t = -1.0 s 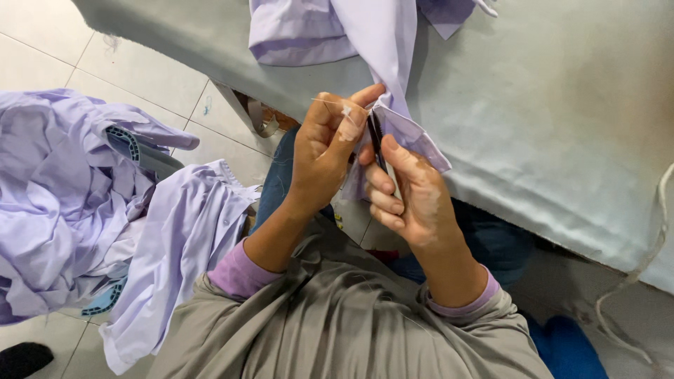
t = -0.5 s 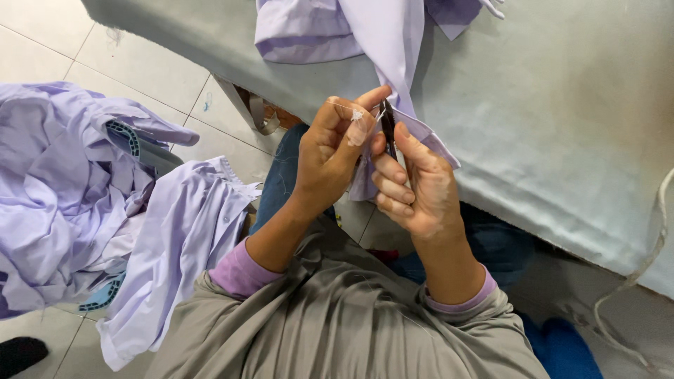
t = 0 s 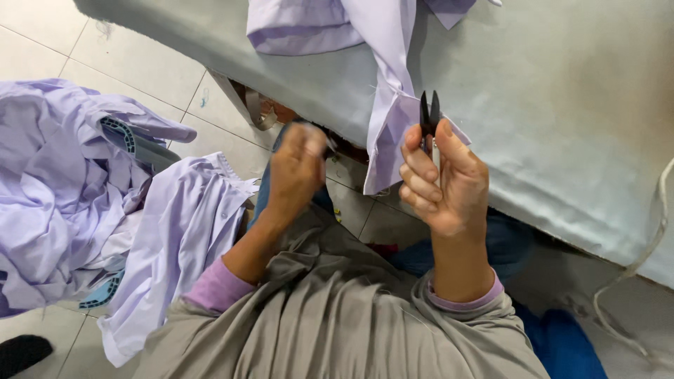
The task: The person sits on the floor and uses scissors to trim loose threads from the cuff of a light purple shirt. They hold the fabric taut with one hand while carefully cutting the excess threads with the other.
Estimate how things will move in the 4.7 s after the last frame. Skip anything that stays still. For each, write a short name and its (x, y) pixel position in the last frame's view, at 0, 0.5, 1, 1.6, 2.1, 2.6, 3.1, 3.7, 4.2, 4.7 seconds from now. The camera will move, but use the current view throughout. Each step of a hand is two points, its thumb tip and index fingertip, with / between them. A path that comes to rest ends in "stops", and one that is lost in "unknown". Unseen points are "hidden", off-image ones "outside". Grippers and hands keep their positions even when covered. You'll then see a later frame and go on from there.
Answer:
black thread snips: (429, 126) (451, 113) (441, 110) (424, 130) (432, 131) (426, 136) (427, 137) (426, 139) (405, 114) (405, 104)
light purple shirt: (385, 38) (398, 36) (388, 22) (376, 28) stops
left hand: (322, 147)/(321, 151) (357, 106)/(354, 81) (407, 97)/(391, 66) (355, 84)/(361, 77) (242, 93)/(277, 114) (386, 93)/(375, 76) (362, 128)/(362, 132) (368, 109)/(369, 117) (374, 116)/(378, 123) (372, 119)/(376, 126)
right hand: (443, 121)/(410, 141) (459, 109)/(429, 98) (389, 124)/(396, 96) (383, 137)/(394, 107) (393, 136)/(399, 110) (392, 138)/(396, 115) (392, 136)/(396, 115) (394, 138)/(399, 111) (409, 122)/(405, 96) (416, 113)/(406, 91)

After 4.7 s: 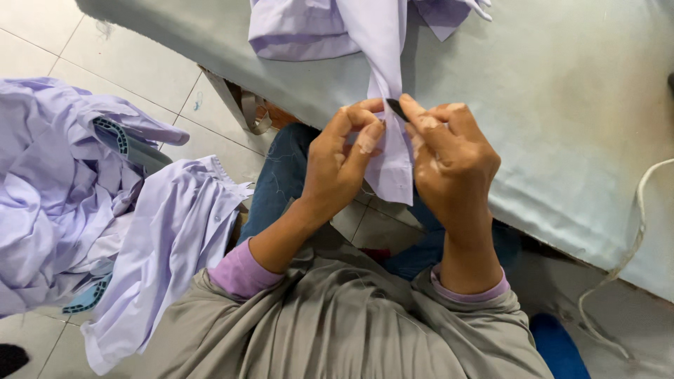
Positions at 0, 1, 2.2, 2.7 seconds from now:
black thread snips: (403, 113) (426, 201) (463, 166) (433, 168)
light purple shirt: (379, 38) (382, 105) (384, 85) (373, 81)
left hand: (372, 125)/(375, 133) (340, 183)/(348, 163) (319, 150)/(345, 141) (311, 131)/(361, 115)
right hand: (414, 121)/(405, 100) (408, 196)/(408, 186) (437, 154)/(438, 154) (416, 166)/(415, 166)

